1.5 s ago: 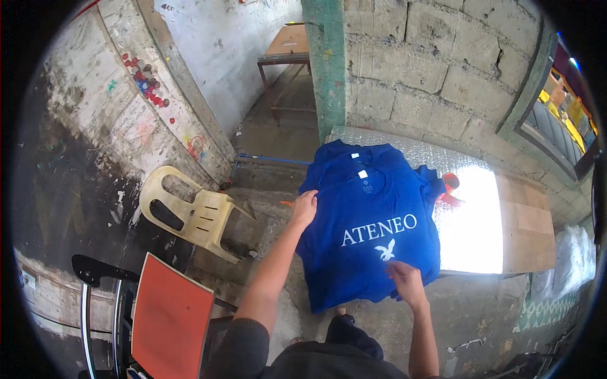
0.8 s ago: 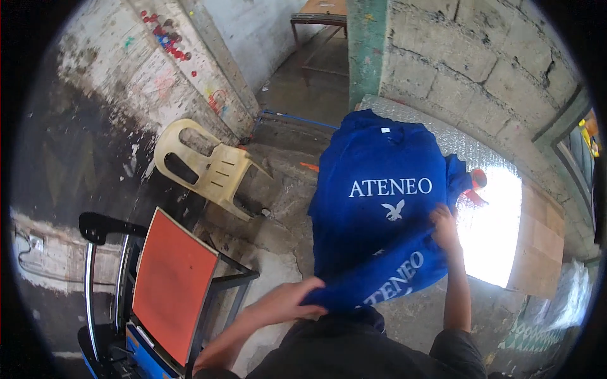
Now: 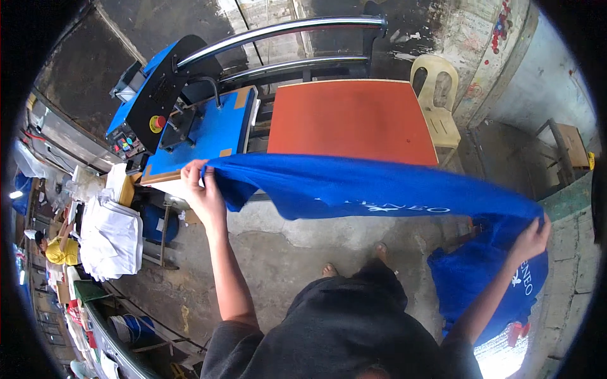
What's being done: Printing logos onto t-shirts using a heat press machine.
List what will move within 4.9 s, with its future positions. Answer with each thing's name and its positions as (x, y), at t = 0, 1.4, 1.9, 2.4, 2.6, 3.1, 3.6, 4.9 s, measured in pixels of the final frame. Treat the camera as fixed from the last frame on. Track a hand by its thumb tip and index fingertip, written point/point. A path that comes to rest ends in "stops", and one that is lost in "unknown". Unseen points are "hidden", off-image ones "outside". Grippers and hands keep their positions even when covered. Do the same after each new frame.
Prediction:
blue ATENEO t-shirt: (370, 189) (347, 146) (350, 144) (351, 141) (345, 135) (346, 175) stops
blue sliding heat press head: (175, 118) (175, 118) (175, 118) (175, 118) (175, 118) (175, 118) (149, 136) (295, 82)
left hand: (207, 170)/(207, 162) (273, 156)/(268, 159) (324, 114)/(320, 103) (286, 109)/(275, 107) (270, 128)/(264, 133) (258, 271)/(259, 273) (261, 320)/(264, 320) (300, 264)/(298, 260)
right hand: (539, 219)/(544, 213) (426, 158)/(431, 159) (369, 115)/(366, 103) (379, 101)/(378, 92) (358, 95)/(358, 86) (155, 161)/(142, 155) (144, 165)/(146, 160) (299, 142)/(296, 132)

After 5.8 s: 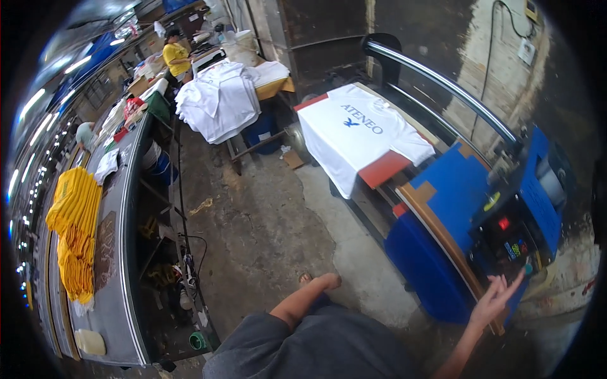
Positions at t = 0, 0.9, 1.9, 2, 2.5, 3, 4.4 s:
white ATENEO t-shirt: (358, 131) (358, 131) (323, 116) (294, 102) (188, 144) (130, 174) (109, 191)
left hand: (334, 288)/(335, 285) (274, 248)/(275, 248) (272, 155)/(267, 140) (268, 139)/(262, 122) (182, 186)/(178, 185) (129, 217)/(123, 209) (107, 235)/(104, 237)
right hand: (499, 278)/(521, 267) (517, 236)/(530, 228) (330, 120)/(332, 118) (295, 123)/(295, 123) (198, 121)/(195, 123) (150, 144)/(147, 144) (130, 166)/(130, 164)

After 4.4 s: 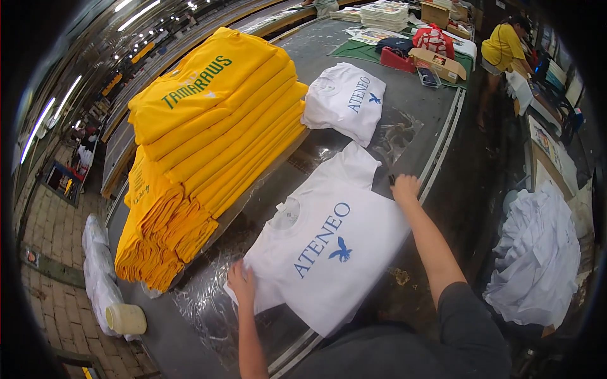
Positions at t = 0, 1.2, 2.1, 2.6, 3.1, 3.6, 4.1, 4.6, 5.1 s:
white ATENEO t-shirt: (322, 242) (412, 261) (412, 261) hidden hidden hidden hidden hidden hidden
white ATENEO t-shirt: (533, 254) (533, 254) (534, 266) (524, 279) (551, 350) hidden outside outside outside
left hand: (249, 270)/(240, 263) (479, 240)/(487, 234) (545, 278)/(549, 273) (562, 273)/(564, 273) unknown
right hand: (396, 184)/(399, 178) (471, 334)/(472, 328) (540, 336)/(540, 334) (562, 287)/(565, 278) unknown

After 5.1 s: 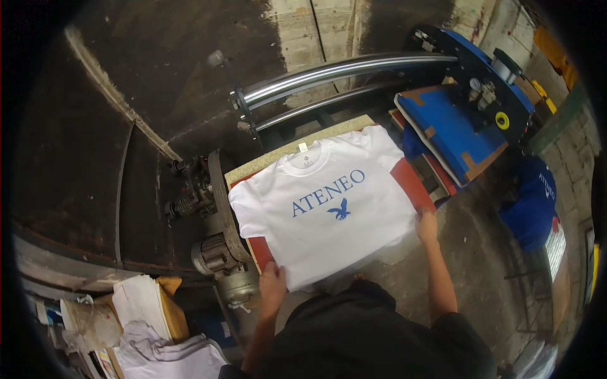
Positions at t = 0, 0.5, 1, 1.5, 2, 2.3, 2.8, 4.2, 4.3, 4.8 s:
blue ATENEO t-shirt: (414, 144) (414, 144) (414, 144) (414, 144) (414, 144) (414, 144) (414, 144) (414, 144) (414, 144) (451, 148)
blue sliding heat press head: (469, 114) (469, 114) (465, 109) (459, 109) (429, 116) (408, 132) (370, 161) (379, 182) stops
left hand: (284, 268)/(278, 270) (276, 254)/(261, 245) (238, 259)/(226, 258) (297, 344)/(298, 345) (291, 319)/(287, 316) (300, 344)/(300, 343) (303, 359)/(304, 358) (459, 227)/(461, 219) (462, 200)/(463, 193) (411, 126)/(402, 121)
right hand: (418, 217)/(420, 214) (507, 158)/(514, 148) (510, 148)/(514, 139) (510, 154)/(514, 142) (494, 173)/(493, 164) (496, 183)/(491, 173) (459, 219)/(478, 195) (505, 268)/(509, 255) (517, 281)/(521, 270) (517, 297)/(518, 291)

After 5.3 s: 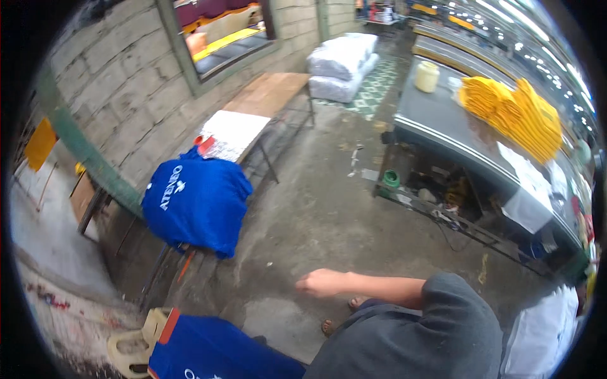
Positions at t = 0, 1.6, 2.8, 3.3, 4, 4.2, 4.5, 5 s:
blue ATENEO t-shirt: (218, 355) (456, 122) (443, 150) (437, 141) (466, 159) stops
left hand: outside (393, 80)/(395, 77) (420, 114)/(416, 107) (408, 125)/(402, 117) (341, 291)/(341, 296) (363, 292)/(363, 298) (363, 265)/(365, 269) (227, 251)/(226, 256)
right hand: (311, 291)/(298, 286) (524, 150)/(524, 147) (481, 140)/(483, 137) (447, 111)/(447, 106) (345, 166)/(333, 159) (318, 188)/(301, 180) (252, 177)/(241, 170) (164, 170)/(160, 167)

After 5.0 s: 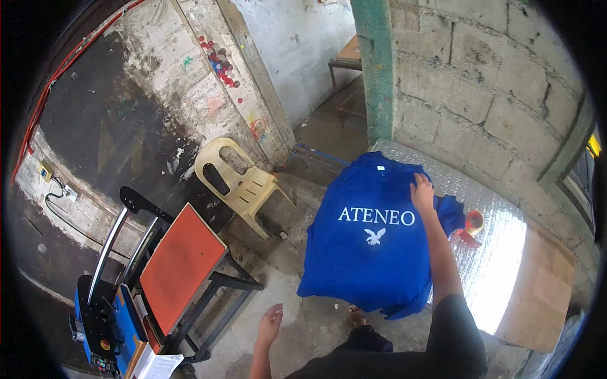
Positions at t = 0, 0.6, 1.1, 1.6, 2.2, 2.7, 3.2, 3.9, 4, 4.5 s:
blue ATENEO t-shirt: (372, 237) (372, 235) (360, 271) (307, 294) (205, 303) (200, 351) (175, 343) (178, 269) (179, 270) (182, 272)
left hand: (281, 315)/(281, 309) (294, 278)/(293, 262) (326, 279)/(320, 269) (232, 343)/(228, 344) outside outside outside (146, 294)/(139, 295) (157, 309)/(153, 311) (167, 329)/(166, 330)
right hand: (413, 186)/(417, 174) (403, 177)/(403, 171) (398, 229)/(393, 214) (324, 228)/(315, 217) (297, 284)/(285, 281) (216, 241)/(213, 238) (227, 212)/(224, 205) (194, 207)/(192, 194) (207, 217)/(207, 206) (246, 239)/(242, 235)

